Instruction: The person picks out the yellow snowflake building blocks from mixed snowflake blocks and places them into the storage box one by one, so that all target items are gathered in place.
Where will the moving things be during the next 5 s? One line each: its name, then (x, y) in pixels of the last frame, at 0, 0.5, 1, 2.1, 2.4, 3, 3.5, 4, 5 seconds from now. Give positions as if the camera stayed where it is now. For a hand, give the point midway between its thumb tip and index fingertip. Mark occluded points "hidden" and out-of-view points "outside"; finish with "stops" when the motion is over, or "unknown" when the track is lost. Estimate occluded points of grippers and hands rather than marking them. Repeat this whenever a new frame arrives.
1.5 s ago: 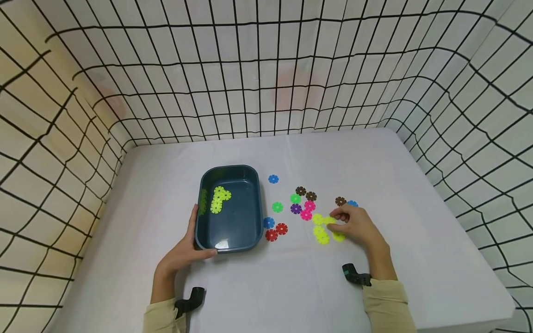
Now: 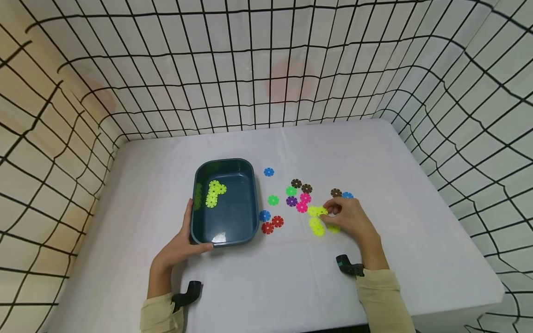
yellow snowflake block: (321, 212) (315, 208) (303, 201) (266, 183) (258, 179) (232, 172) (218, 176) (210, 174) (220, 179)
right hand: (326, 214) (321, 210) (307, 204) (271, 186) (262, 181) (237, 174) (223, 176) (216, 175) (224, 179)

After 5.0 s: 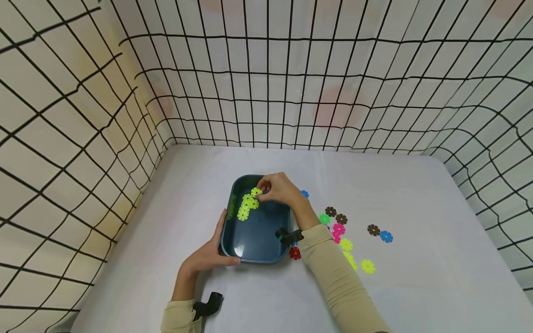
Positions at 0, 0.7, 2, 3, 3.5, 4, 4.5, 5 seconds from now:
yellow snowflake block: (257, 192) (261, 204) stops
right hand: (261, 194) (260, 196) (272, 193) (318, 211) (332, 222) (343, 234) (349, 242) (352, 245)

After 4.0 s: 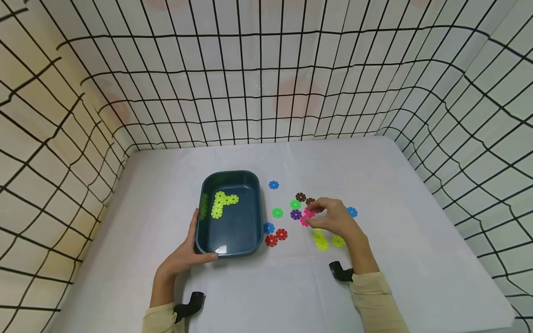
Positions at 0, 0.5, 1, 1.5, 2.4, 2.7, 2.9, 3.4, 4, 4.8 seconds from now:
yellow snowflake block: (317, 228) (317, 228) (317, 228) (317, 224) (317, 224) (317, 223) (317, 222) (317, 222) (315, 222) (287, 210)
right hand: (311, 216) (318, 223) (321, 226) (321, 226) (319, 226) (319, 225) (319, 225) (319, 224) (316, 223) (290, 212)

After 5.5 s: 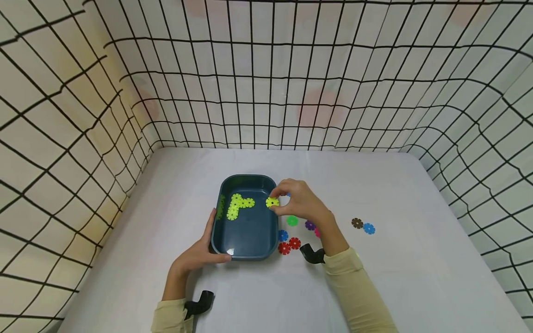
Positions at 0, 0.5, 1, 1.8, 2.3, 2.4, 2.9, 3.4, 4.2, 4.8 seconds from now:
yellow snowflake block: (272, 202) (257, 194) (240, 194) (239, 195) (240, 195) (239, 196) (242, 197) stops
right hand: (275, 205) (259, 196) (243, 196) (242, 196) (242, 195) (241, 196) (243, 196) (243, 196) (235, 199) (235, 197)

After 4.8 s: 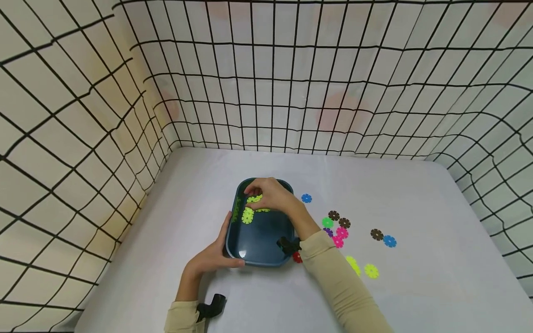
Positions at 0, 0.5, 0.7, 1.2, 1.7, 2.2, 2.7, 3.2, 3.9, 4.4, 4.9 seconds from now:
yellow snowflake block: (371, 271) (371, 271) (371, 271) (371, 271) (371, 271) (371, 271) (371, 271) (374, 269) (373, 267) (372, 264) (367, 256)
right hand: (251, 200) (263, 200) (271, 203) (299, 212) (328, 232) (347, 249) (369, 263) (377, 270) (377, 270) (375, 266) (371, 259)

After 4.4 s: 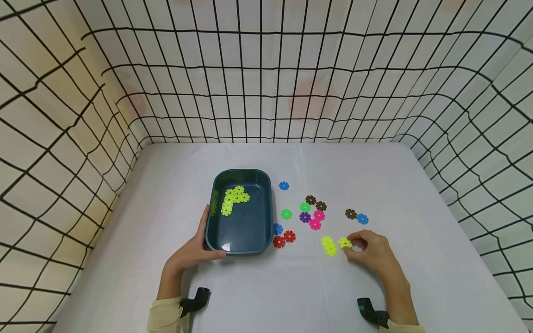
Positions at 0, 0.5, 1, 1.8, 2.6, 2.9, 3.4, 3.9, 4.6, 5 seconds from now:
yellow snowflake block: (346, 242) (340, 236) (326, 222) (291, 201) (260, 189) (244, 186) (224, 193) (226, 194) (237, 197) (235, 200)
right hand: (349, 245) (345, 238) (332, 224) (296, 204) (267, 192) (251, 188) (230, 194) (231, 195) (237, 199) (238, 200)

